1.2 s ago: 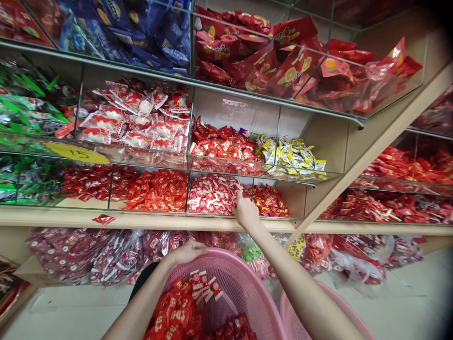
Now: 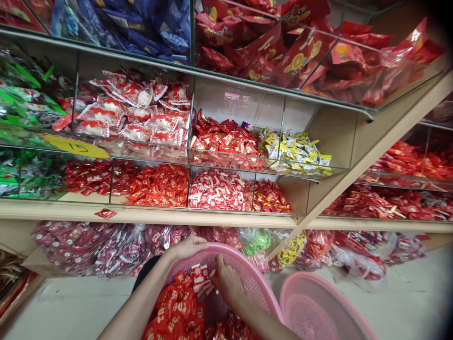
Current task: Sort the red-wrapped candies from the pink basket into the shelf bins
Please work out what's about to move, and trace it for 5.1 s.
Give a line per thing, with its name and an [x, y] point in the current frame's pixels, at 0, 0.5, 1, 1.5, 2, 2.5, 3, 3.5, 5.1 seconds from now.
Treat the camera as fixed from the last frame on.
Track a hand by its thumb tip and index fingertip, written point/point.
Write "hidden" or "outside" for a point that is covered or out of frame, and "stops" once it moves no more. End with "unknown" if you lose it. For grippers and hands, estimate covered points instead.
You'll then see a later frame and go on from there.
red-and-white wrapped candy: hidden [216, 279] [214, 277] [215, 278] [242, 193] [247, 187] hidden hidden hidden
red-and-white wrapped candy: hidden hidden hidden hidden hidden hidden hidden [221, 271] [231, 194]
right hand: [221, 277]/[217, 258] [225, 284]/[220, 265] [222, 281]/[216, 264] [220, 278]/[216, 262] [243, 201]/[243, 198] [250, 201]/[248, 197] [228, 266]/[226, 265] [220, 270]/[221, 272] [232, 205]/[228, 197]

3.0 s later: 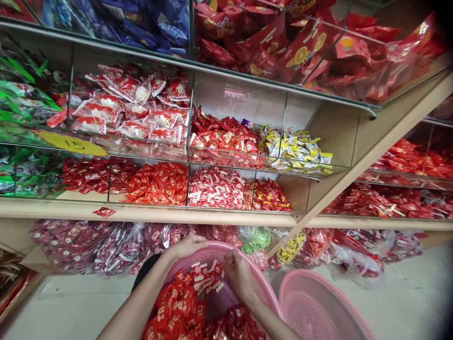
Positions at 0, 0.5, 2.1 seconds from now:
red-and-white wrapped candy: hidden [221, 269] [230, 192]
right hand: [227, 264]/[226, 263] [219, 268]/[221, 270] [232, 204]/[227, 196]

